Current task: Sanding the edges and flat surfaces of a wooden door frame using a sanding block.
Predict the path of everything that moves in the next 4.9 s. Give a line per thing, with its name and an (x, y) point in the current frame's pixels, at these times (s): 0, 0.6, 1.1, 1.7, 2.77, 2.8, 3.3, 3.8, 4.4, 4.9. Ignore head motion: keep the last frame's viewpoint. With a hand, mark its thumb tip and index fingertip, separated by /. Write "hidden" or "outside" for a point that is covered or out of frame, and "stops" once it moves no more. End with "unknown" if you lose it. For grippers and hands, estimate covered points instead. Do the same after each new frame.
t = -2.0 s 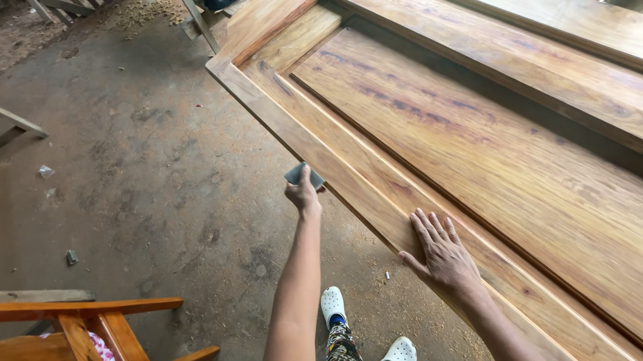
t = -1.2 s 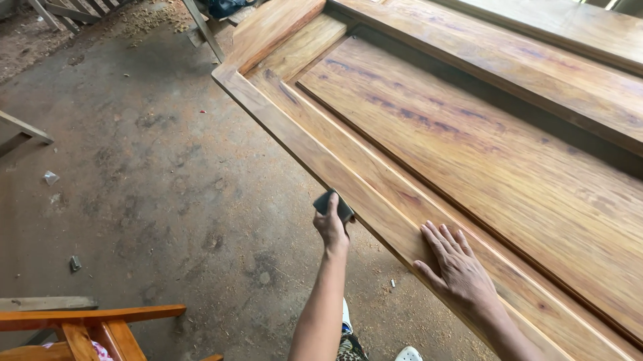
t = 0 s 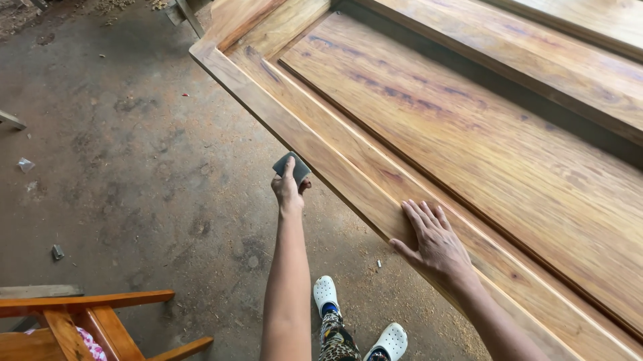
small gray sanding block: (291, 168) (307, 181) (326, 194) (436, 311) (420, 294) (420, 293) (411, 278) (431, 290) (453, 306) (335, 213)
left hand: (290, 159)/(292, 169) (306, 169)/(309, 177) (327, 186)/(330, 192) (437, 299)/(441, 304) (418, 286)/(422, 291) (419, 284)/(423, 289) (412, 266)/(413, 270) (434, 277)/(436, 286) (458, 292)/(456, 307) (332, 208)/(340, 211)
right hand: (391, 246)/(405, 205) (386, 243)/(403, 204) (406, 227)/(402, 204) (498, 320)/(484, 290) (505, 324)/(497, 291) (505, 324)/(498, 291) (503, 323)/(496, 289) stops

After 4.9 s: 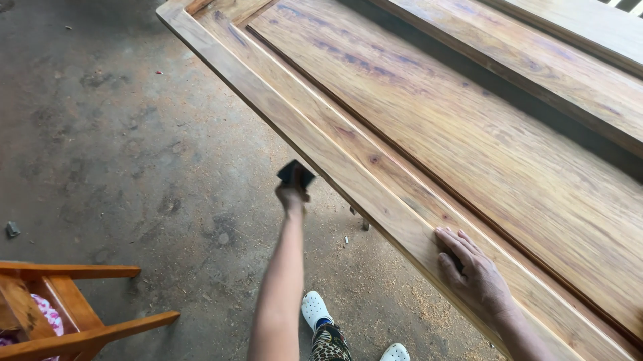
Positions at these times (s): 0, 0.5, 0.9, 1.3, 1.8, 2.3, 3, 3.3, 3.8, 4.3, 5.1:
small gray sanding block: (296, 174) (284, 149) (300, 166) (342, 205) (300, 171) (373, 236) (383, 252) (344, 210) (385, 247) (376, 241) outside
left hand: (293, 169)/(301, 173) (285, 139)/(288, 149) (303, 155)/(303, 162) (342, 193)/(342, 199) (304, 162)/(305, 167) (375, 224)/(375, 227) (386, 239)/(383, 244) (347, 202)/(346, 206) (390, 235)/(387, 239) (380, 234)/(379, 239) (500, 354)/(488, 353)
right hand: (442, 258)/(439, 233) (437, 258)/(437, 233) (436, 257)/(437, 229) (438, 260)/(440, 230) (436, 261)/(438, 231) (439, 258)/(435, 232) (440, 254)/(431, 235) (433, 272)/(436, 236) (435, 291)/(438, 236) (495, 354)/(496, 296) (533, 351)/(511, 310)

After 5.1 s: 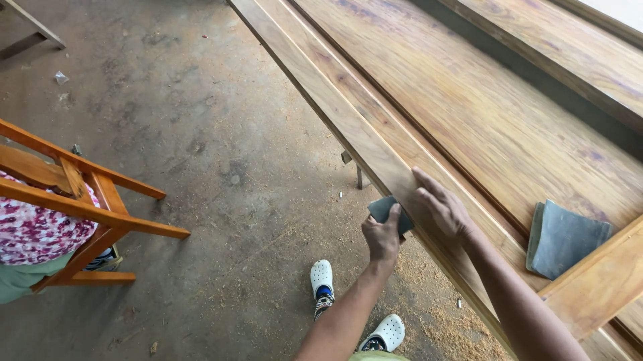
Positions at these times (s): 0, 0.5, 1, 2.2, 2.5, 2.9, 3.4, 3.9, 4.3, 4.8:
small gray sanding block: (391, 215) (369, 193) (354, 174) (365, 181) (328, 131) (380, 192) (361, 182) (368, 202) (385, 223) (390, 260)
left hand: (396, 198)/(391, 204) (375, 182)/(371, 187) (361, 167)/(355, 171) (372, 169)/(367, 176) (331, 122)/(333, 135) (393, 180)/(390, 193) (371, 174)/(366, 175) (369, 191)/(365, 197) (389, 217)/(384, 220) (394, 253)/(394, 254)
right hand: (418, 192)/(413, 169) (456, 178)/(435, 160) (455, 178)/(433, 160) (442, 169)/(427, 156) (433, 172)/(426, 157) (435, 178)/(423, 168) (509, 271)/(501, 252) (493, 278)/(490, 253) (487, 277)/(483, 257) (483, 277)/(479, 259)

